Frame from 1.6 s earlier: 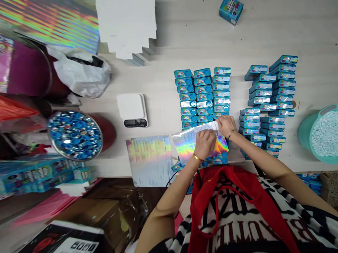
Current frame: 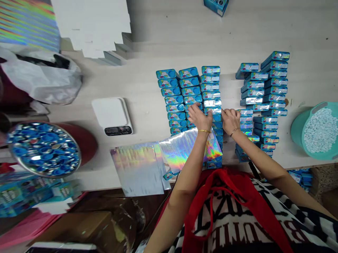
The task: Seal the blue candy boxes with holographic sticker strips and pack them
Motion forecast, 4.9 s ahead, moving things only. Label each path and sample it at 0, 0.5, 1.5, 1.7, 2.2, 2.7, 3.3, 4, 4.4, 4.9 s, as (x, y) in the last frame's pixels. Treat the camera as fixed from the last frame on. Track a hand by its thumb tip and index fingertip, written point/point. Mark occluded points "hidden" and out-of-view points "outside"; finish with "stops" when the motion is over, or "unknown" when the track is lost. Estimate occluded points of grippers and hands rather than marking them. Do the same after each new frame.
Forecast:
holographic sticker sheet: (188, 149) (193, 151) (190, 150) (190, 150) (190, 150) (190, 150) (195, 150) (189, 158) stops
holographic sticker strip: hidden hidden (211, 132) (217, 123) (217, 119) (216, 118) hidden hidden hidden hidden
holographic sticker strip: hidden hidden hidden hidden hidden hidden hidden (199, 146) (220, 129) (218, 126)
left hand: (211, 109)/(200, 105) (198, 130)/(200, 129) (205, 132)/(201, 134) (210, 122)/(209, 126) (211, 118)/(211, 120) (212, 117)/(203, 114) (194, 134)/(197, 133) (192, 150)/(186, 152) (214, 129)/(213, 131) (212, 126)/(212, 127)
right hand: (224, 118)/(219, 111) (206, 134)/(202, 128) (217, 135)/(217, 138) (223, 122)/(224, 127) (223, 117)/(223, 120) (225, 123)/(219, 119) (207, 138)/(202, 130) (215, 139)/(205, 139) (226, 128)/(228, 134) (225, 124)/(224, 127)

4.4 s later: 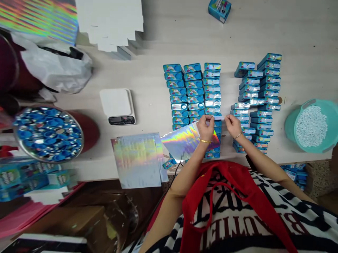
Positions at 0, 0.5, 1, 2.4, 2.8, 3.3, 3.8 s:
holographic sticker sheet: (189, 141) (189, 141) (189, 141) (189, 141) (189, 141) (189, 141) (177, 143)
holographic sticker strip: hidden hidden hidden (203, 136) (217, 125) (216, 124) hidden
left hand: (213, 118)/(212, 120) (211, 117)/(211, 117) (209, 114)/(206, 113) (197, 135)/(192, 138) (212, 125)/(212, 127) (212, 123)/(206, 120) (191, 124)/(193, 121)

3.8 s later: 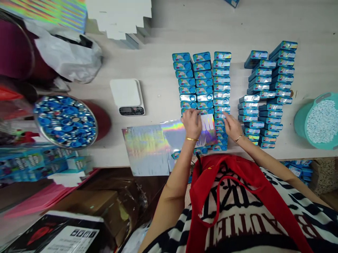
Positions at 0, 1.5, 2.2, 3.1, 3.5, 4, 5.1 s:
holographic sticker strip: hidden (218, 133) (225, 123) hidden hidden hidden hidden
holographic sticker strip: hidden hidden hidden hidden hidden (187, 138) (224, 130)
left hand: (201, 116)/(202, 113) (213, 130)/(209, 133) (221, 123)/(219, 124) (179, 122)/(180, 117) (180, 126)/(184, 125) (180, 139)/(176, 141) (218, 130)/(213, 126)
right hand: (223, 120)/(221, 112) (223, 133)/(224, 136) (231, 122)/(229, 124) (199, 127)/(191, 120) (195, 125)/(190, 120) (195, 131)/(194, 132) (231, 131)/(230, 127)

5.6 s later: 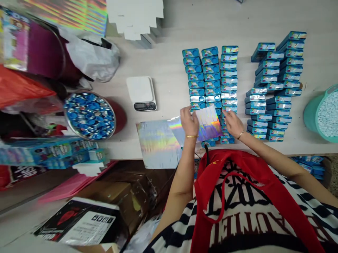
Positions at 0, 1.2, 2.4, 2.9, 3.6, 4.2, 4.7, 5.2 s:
holographic sticker strip: hidden (216, 134) (231, 129) hidden hidden hidden hidden hidden
holographic sticker strip: hidden hidden hidden hidden hidden (220, 140) (232, 136) (230, 135)
left hand: (195, 114)/(195, 108) (209, 133)/(205, 136) (227, 129)/(223, 125) (198, 119)/(199, 115) (183, 130)/(184, 131) (216, 139)/(212, 141) (226, 135)/(226, 137) (227, 135)/(224, 132)
right hand: (225, 120)/(221, 110) (221, 136)/(221, 137) (236, 131)/(235, 127) (221, 123)/(217, 115) (199, 121)/(195, 117) (226, 140)/(229, 142) (238, 135)/(239, 139) (237, 135)/(236, 132)

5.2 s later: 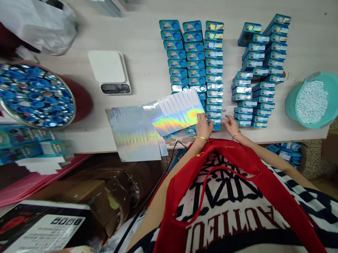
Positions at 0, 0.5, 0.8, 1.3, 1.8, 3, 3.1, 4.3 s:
holographic sticker sheet: (177, 112) (178, 110) (156, 99) (155, 98) (125, 106) (197, 83) stops
holographic sticker strip: hidden hidden hidden hidden hidden (192, 120) (204, 130) (215, 127)
left hand: (212, 120)/(209, 117) (202, 113)/(201, 112) (156, 96)/(155, 92) (145, 112)/(138, 113) (22, 100)/(42, 98) (187, 121)/(184, 123) (201, 129)/(196, 130) (211, 128)/(209, 128)
right hand: (223, 121)/(222, 119) (219, 115)/(218, 109) (174, 104)/(170, 98) (180, 104)/(180, 104) (17, 92)/(54, 93) (201, 118)/(200, 120) (208, 129)/(211, 132) (221, 126)/(222, 127)

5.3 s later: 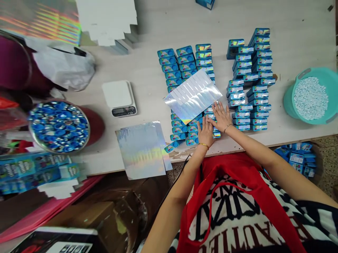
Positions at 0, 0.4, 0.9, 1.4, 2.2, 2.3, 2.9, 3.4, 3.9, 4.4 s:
holographic sticker sheet: (193, 96) (193, 96) (192, 95) (173, 93) (173, 93) (173, 93) (173, 93) (173, 91) (178, 113) (192, 115)
short row of blue candy boxes: (213, 126) (221, 126) (226, 126) stops
long row of blue candy boxes: (206, 72) (206, 72) (206, 72) (207, 79) (210, 79) (215, 78) (221, 73) stops
left hand: (215, 136)/(211, 119) (224, 135)/(219, 117) (210, 116)/(209, 108) (210, 102)/(197, 90) (234, 112)/(223, 93) (238, 111)/(228, 92) (226, 92)/(207, 84) (184, 84)/(179, 79) (138, 103)/(145, 106) (159, 98)/(166, 96)
right hand: (209, 119)/(212, 106) (215, 120)/(217, 105) (213, 114)/(216, 102) (212, 79)/(213, 66) (198, 54)/(198, 44) (205, 54)/(204, 43) (209, 77)/(205, 67) (214, 79)/(213, 64) (141, 99)/(144, 93) (164, 91)/(171, 95)

